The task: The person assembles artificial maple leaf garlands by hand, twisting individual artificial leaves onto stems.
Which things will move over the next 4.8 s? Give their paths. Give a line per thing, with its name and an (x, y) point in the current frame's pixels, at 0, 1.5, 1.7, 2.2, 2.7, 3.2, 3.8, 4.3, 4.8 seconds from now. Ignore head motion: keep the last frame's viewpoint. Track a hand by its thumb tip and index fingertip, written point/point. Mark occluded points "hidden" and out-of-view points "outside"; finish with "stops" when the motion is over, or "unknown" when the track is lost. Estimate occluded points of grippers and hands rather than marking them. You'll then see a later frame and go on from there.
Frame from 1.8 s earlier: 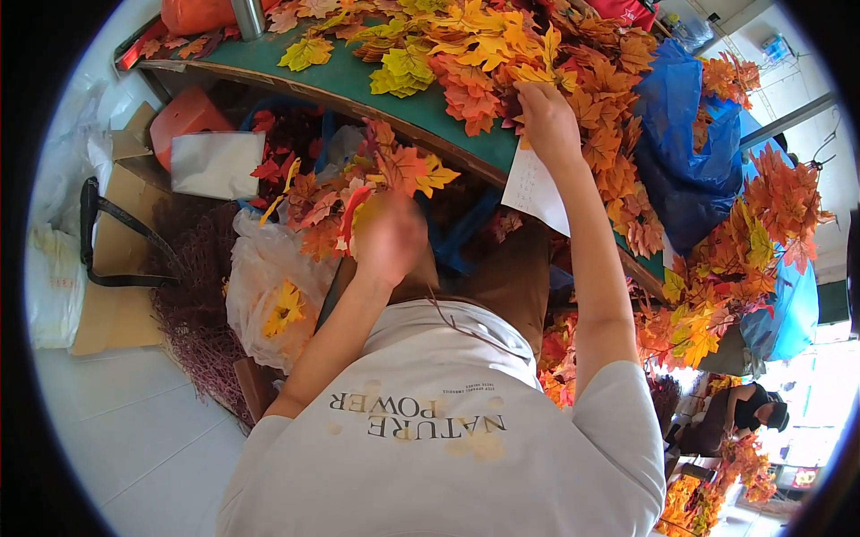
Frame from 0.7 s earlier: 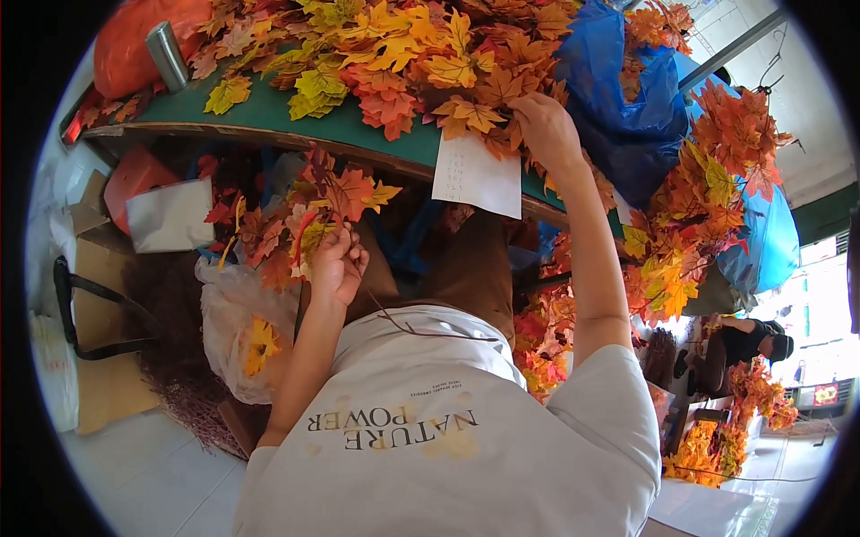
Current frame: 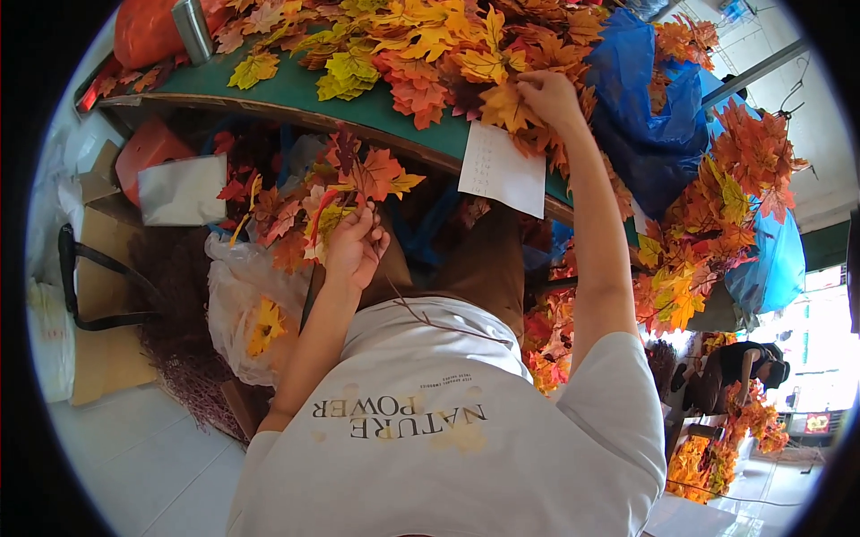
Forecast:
maple leaf garland with brown stem: (329, 199) (317, 207) (320, 207) (321, 210) (322, 207) (327, 199) (310, 206) stops
golden orange maple leaf sprig: (508, 106) (434, 167) (434, 172) (435, 175) (436, 180) (436, 179) (421, 188) (359, 158) (340, 157)
left hand: (366, 208)/(371, 206) (393, 209)/(387, 197) (410, 218)/(398, 199) (410, 221)/(398, 195) (405, 219)/(394, 200) (408, 219)/(400, 199) (399, 225)/(392, 220) (377, 201)/(367, 193) (349, 204)/(355, 202)
right hand: (518, 87)/(523, 80) (432, 203)/(426, 197) (433, 198)/(426, 195) (427, 204)/(419, 197) (418, 210)/(418, 203) (413, 212)/(415, 208) (409, 220)/(408, 214) (397, 232)/(393, 205) (433, 182)/(444, 160)

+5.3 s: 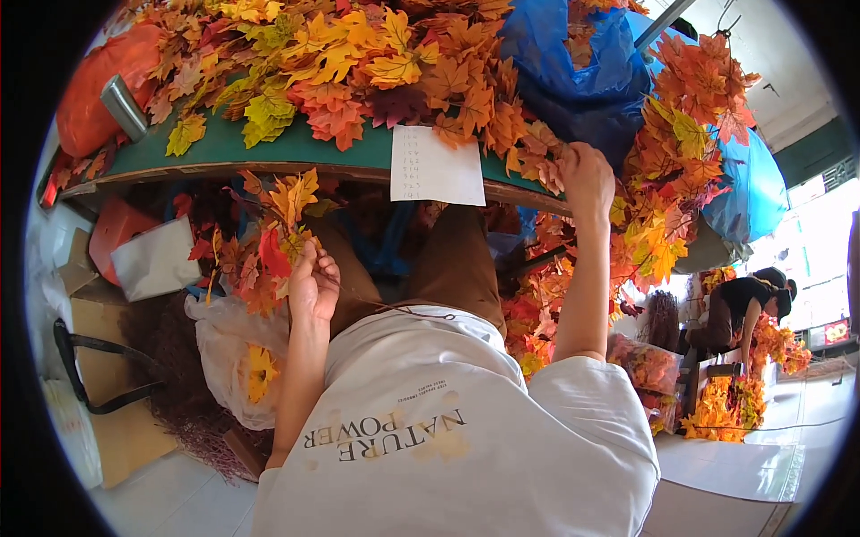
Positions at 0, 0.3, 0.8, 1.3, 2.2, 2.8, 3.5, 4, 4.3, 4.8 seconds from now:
maple leaf garland with brown stem: (269, 248) (267, 247) (266, 248) (261, 247) (240, 257) (252, 252) (255, 254) (256, 253) (260, 257) (265, 259)
golden orange maple leaf sprig: (293, 196) (301, 193) (303, 192) (301, 190) (288, 189) (277, 188) (285, 193) (288, 192) hidden hidden
yellow-green maple leaf sprig: hidden hidden (260, 69) (253, 66) (287, 174) (334, 175) (330, 198) (338, 200) (331, 201) (333, 207)
left hand: (305, 242)/(312, 238) (312, 243)/(317, 240) (313, 238)/(319, 240) (311, 235)/(316, 239) (296, 228)/(295, 215) (313, 233)/(310, 216) (315, 233)/(315, 216) (316, 234)/(316, 218) (319, 235)/(319, 221) (320, 234)/(323, 227)
right hand: (570, 150)/(571, 147) (551, 132)/(553, 125) (275, 72)/(281, 68) (274, 55)/(281, 58) (311, 184)/(307, 181) (342, 203)/(334, 201) (340, 212)/(335, 228) (342, 214)/(333, 222) (345, 213)/(340, 228) (344, 215)/(339, 229)

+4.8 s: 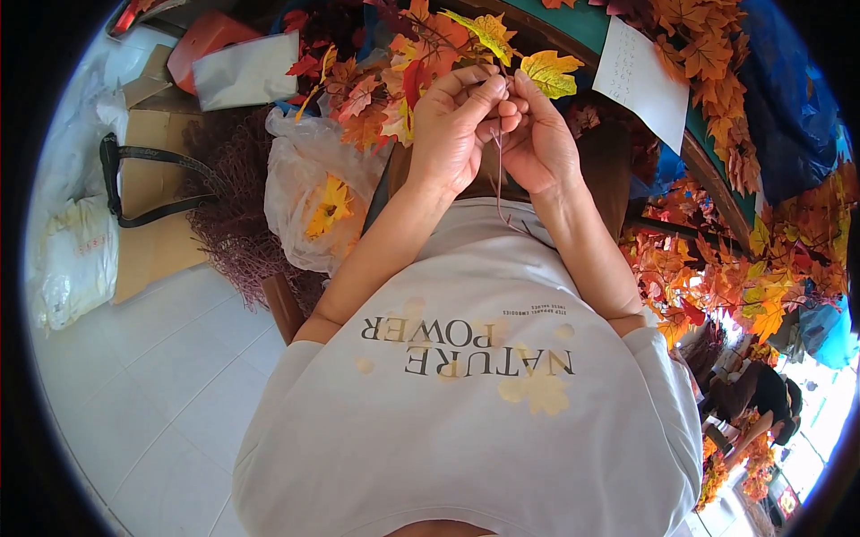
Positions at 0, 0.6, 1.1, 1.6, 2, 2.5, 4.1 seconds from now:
maple leaf garland with brown stem: (400, 81) (399, 86) (401, 82) (395, 77) (389, 74) (350, 71) (390, 56)
yellow-green maple leaf sprig: (517, 56) (517, 65) (517, 69) (511, 75) (500, 49) outside (436, 45)
left hand: (492, 78)/(497, 72) (489, 79)/(496, 78) (491, 87)/(491, 82) (492, 91)/(489, 84) (476, 74)/(479, 72) (417, 43)/(422, 40) (492, 86)/(496, 80)
right hand: (528, 73)/(515, 84) (520, 78)/(510, 85) (516, 88)/(514, 88) (512, 94)/(509, 94) (523, 83)/(503, 85) (502, 163)/(491, 148) outside

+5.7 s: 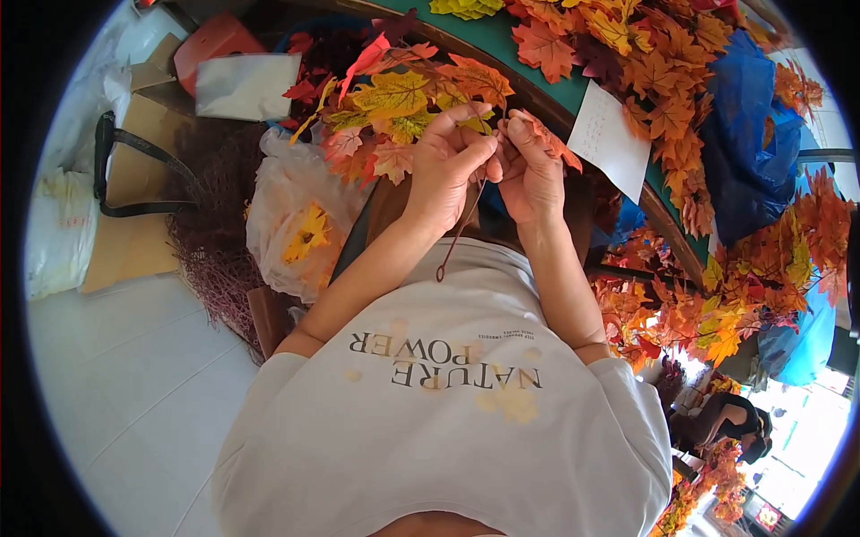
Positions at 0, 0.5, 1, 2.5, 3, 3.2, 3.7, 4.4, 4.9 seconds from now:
maple leaf garland with brown stem: (387, 114) (385, 115) (399, 104) (409, 108) (376, 108) (379, 106) (376, 114) (402, 111) (401, 113)
yellow-green maple leaf sprig: (400, 99) (398, 101) (411, 96) (429, 98) (430, 86) (454, 80) (455, 81) (411, 92) (412, 97)
coral red maple leaf sprig: (517, 110) (519, 120) (528, 130) (498, 80) (407, 46) (388, 67) (383, 90) (435, 102) (441, 101)
brownish orange maple leaf sprig: hidden hidden (702, 206) hidden (700, 211) (709, 208) (772, 218) (539, 121) (531, 128)
left hand: (491, 141)/(486, 107) (491, 142)/(486, 109) (494, 147)/(494, 112) (482, 139)/(495, 126) (447, 108)/(459, 88) (446, 109)/(456, 91) (452, 112)/(456, 103) (506, 141)/(502, 113) (503, 143)/(500, 116)
right hand: (519, 121)/(515, 113) (512, 129)/(510, 119) (509, 142)/(513, 132) (690, 183)/(691, 175) (724, 197)/(725, 192) (731, 201)/(729, 197) (761, 222)/(763, 224) (529, 130)/(509, 133) (527, 133)/(510, 138)

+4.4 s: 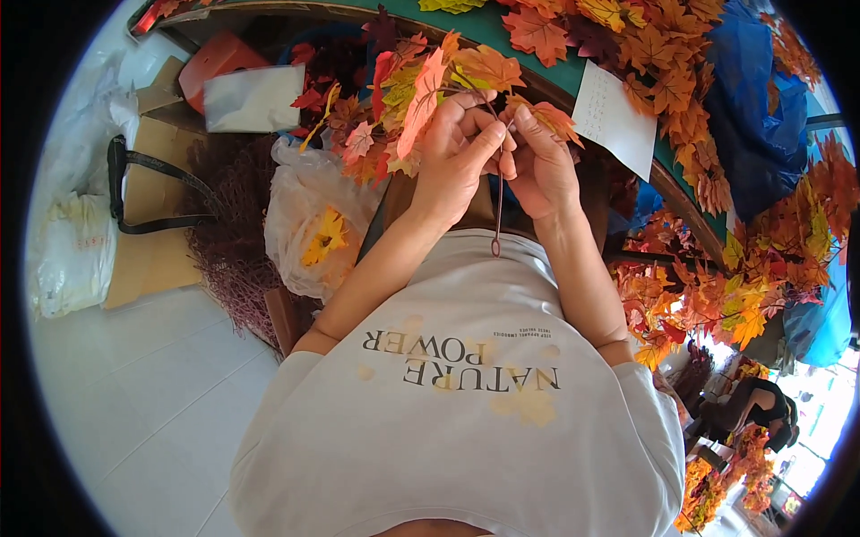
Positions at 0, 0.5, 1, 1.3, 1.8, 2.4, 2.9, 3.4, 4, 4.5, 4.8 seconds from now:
maple leaf garland with brown stem: (396, 107) (396, 110) (397, 111) (399, 111) (401, 111) (403, 110) (405, 113) (398, 109) (414, 112) (414, 111) (403, 115)
yellow-green maple leaf sprig: (403, 89) (405, 93) (409, 93) (411, 92) (414, 91) (418, 92) (420, 92) (414, 87) (447, 79) (492, 96) (479, 85)
coral red maple leaf sprig: (425, 94) (431, 93) (437, 96) (438, 101) (441, 109) (445, 116) (445, 120) (423, 100) (429, 115) (433, 125) (413, 111)
brownish orange maple leaf sprig: (520, 97) (516, 106) (516, 111) (514, 112) (522, 112) (519, 112) (527, 115) (514, 110) (495, 97) (483, 89) (442, 84)
right hand: (524, 113)/(506, 118) (524, 117)/(508, 123) (523, 121)/(507, 127) (523, 122)/(505, 126) (520, 129)/(505, 133) (523, 132)/(509, 136) (522, 134)/(511, 137) (507, 133)/(494, 127) (502, 163)/(505, 136) (624, 60)/(624, 51) (581, 20)/(575, 11)

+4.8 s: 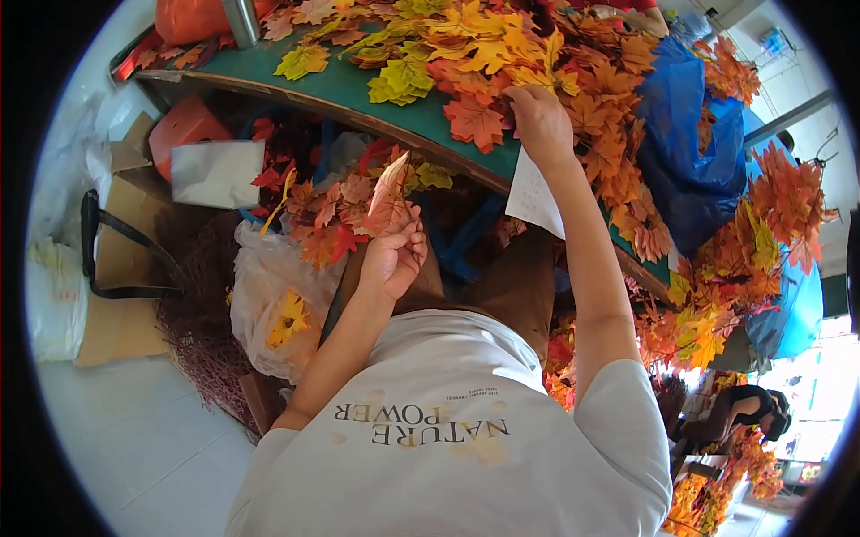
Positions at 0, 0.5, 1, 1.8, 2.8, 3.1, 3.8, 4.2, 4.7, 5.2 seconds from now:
maple leaf garland with brown stem: (356, 208) (358, 208) (354, 204) (357, 205) (372, 206) (456, 211) (712, 290) (715, 260) (716, 264) (700, 251)
brownish orange maple leaf sprig: (390, 185) (401, 177) (428, 157) (423, 159) hidden hidden hidden hidden hidden hidden
red-orange maple leaf sprig: (470, 83) (482, 78) (527, 119) (462, 198) (454, 202) (645, 201) (832, 235) (823, 195) (820, 205) hidden
left hand: (411, 225)/(416, 208) (412, 224)/(416, 207) (419, 217)/(421, 201) (432, 220)/(430, 194) (414, 227)/(420, 216) (462, 319)/(496, 295) (495, 311)/(501, 252) (498, 292)/(502, 248) (506, 273)/(507, 253) (517, 296)/(526, 262)
right hand: (517, 102)/(512, 93) (531, 77)/(528, 71) (524, 127)/(514, 123) (460, 207)/(451, 202) (448, 258)/(442, 233) (653, 219)/(642, 217) unknown

